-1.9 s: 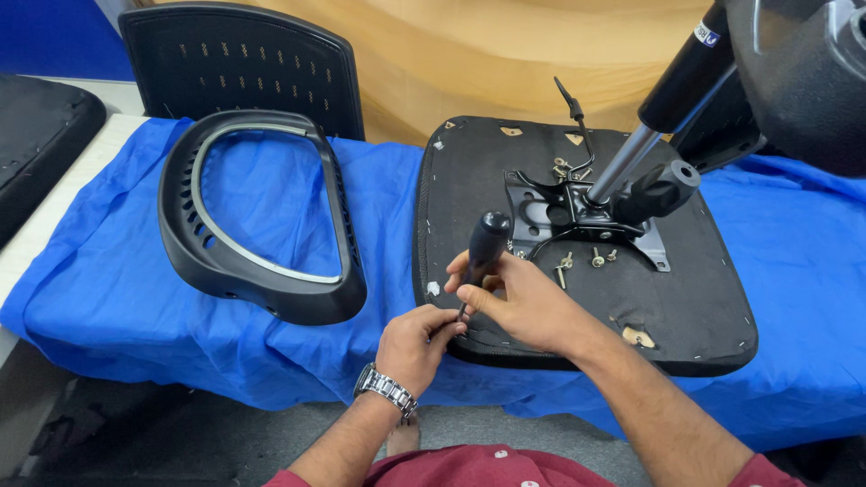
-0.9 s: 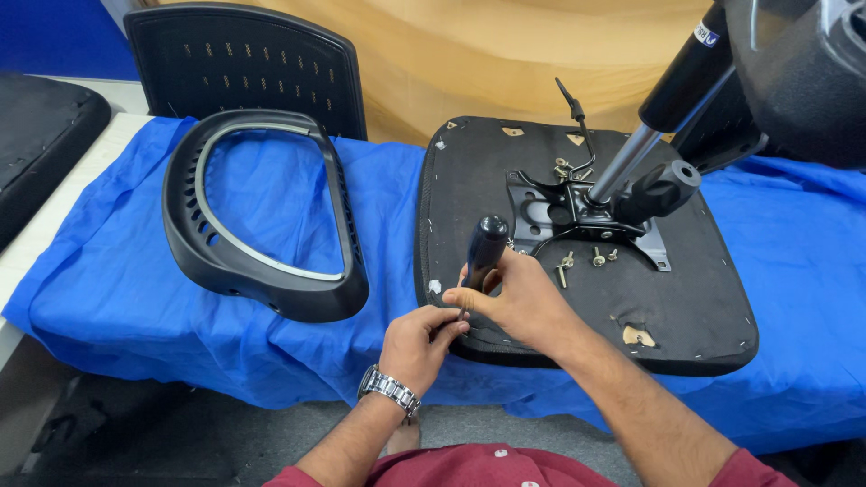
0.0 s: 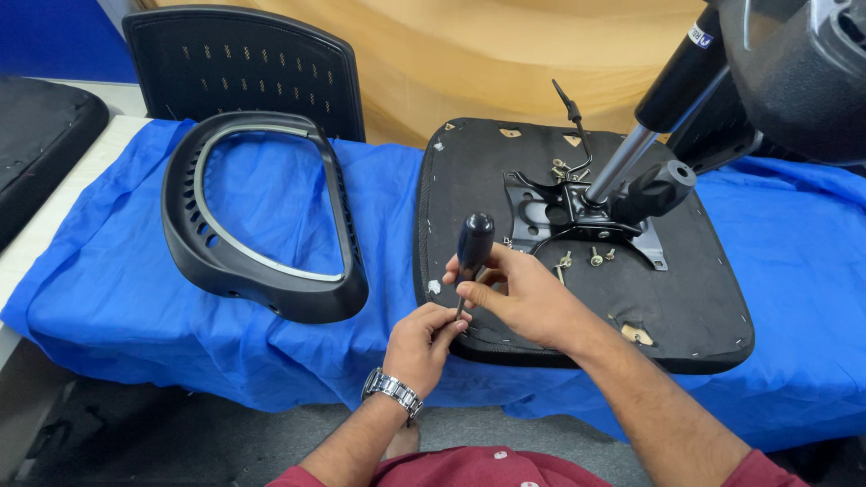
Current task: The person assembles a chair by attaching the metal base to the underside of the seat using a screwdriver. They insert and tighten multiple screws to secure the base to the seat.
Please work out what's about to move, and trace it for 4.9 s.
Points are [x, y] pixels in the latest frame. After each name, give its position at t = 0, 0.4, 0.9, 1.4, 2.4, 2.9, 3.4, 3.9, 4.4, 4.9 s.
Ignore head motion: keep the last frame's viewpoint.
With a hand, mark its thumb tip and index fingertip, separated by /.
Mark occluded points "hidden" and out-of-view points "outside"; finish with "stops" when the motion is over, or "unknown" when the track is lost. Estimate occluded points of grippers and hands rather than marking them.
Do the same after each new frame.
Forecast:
left hand: [462, 322]/[466, 313] [463, 326]/[467, 317] [463, 326]/[465, 315] [466, 325]/[462, 310] [470, 319]/[466, 308] [473, 309]/[476, 298] [467, 313]/[471, 305] [470, 307]/[475, 298] [468, 312]/[471, 303] [467, 311]/[469, 305]
right hand: [454, 291]/[454, 274] [459, 295]/[457, 275] [458, 296]/[459, 278] [454, 295]/[468, 277] [458, 299]/[459, 286] [454, 298]/[470, 284] [457, 299]/[461, 276] [462, 300]/[459, 284] [457, 297]/[471, 279] [460, 298]/[456, 278]

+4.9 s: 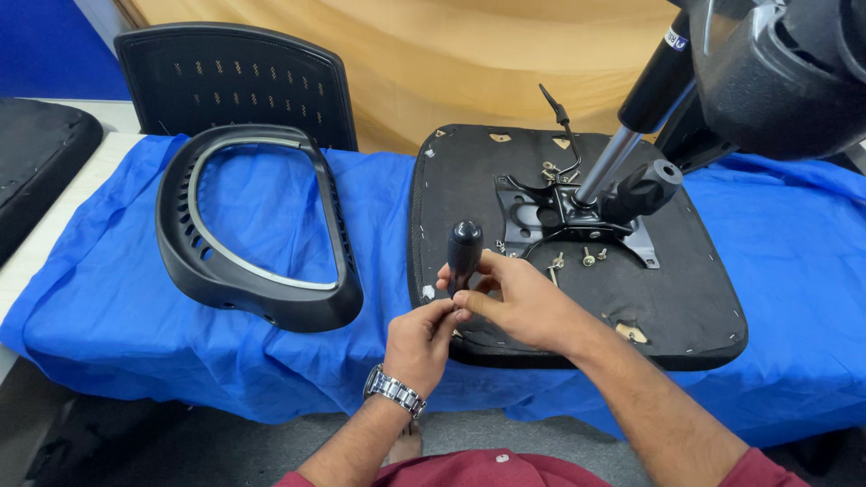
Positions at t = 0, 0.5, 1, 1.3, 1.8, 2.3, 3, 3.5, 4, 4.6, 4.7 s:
right hand: [453, 300]/[448, 280] [450, 301]/[466, 287] [453, 307]/[449, 283] [452, 306]/[451, 283] [448, 304]/[456, 288] [441, 311]/[452, 284] [446, 305]/[456, 285] [456, 302]/[448, 283] [448, 295]/[461, 268] [443, 295]/[443, 282] [445, 297]/[462, 278]

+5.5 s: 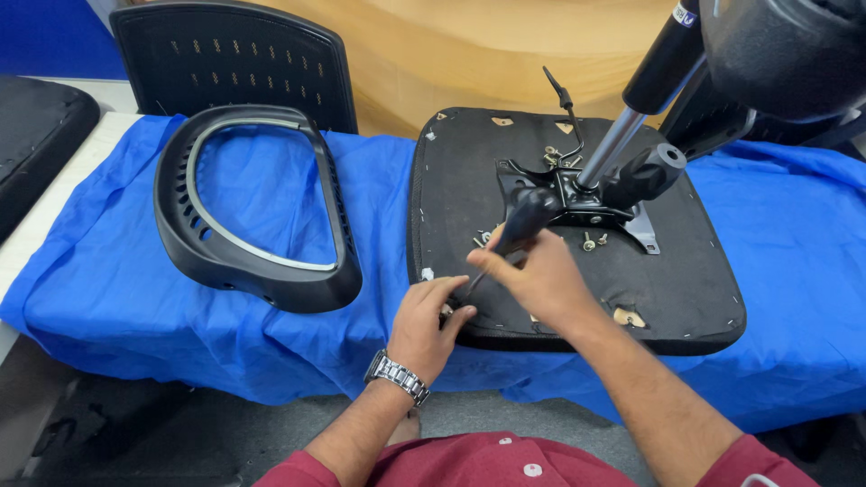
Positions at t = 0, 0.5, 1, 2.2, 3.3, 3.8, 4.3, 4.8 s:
black-handled screwdriver: [505, 243] [598, 284] [585, 281] [599, 290] [582, 302] [570, 300] [610, 276] [628, 265]
silver screw with washer: [486, 237] [486, 237] [486, 237] [487, 247] [561, 318] [556, 320] stops
left hand: [468, 310]/[462, 280] [448, 310]/[459, 302] [465, 302]/[476, 298] [490, 259]/[479, 245] [549, 311]/[547, 303] [546, 313]/[539, 306] [542, 317]/[540, 313] [543, 325]/[543, 318]
right hand: [476, 261]/[492, 256] [571, 272]/[568, 274] [562, 281]/[564, 284] [577, 289]/[573, 288] [558, 313]/[552, 312] [551, 315]/[547, 315] [600, 259]/[580, 267] [624, 257]/[601, 255]

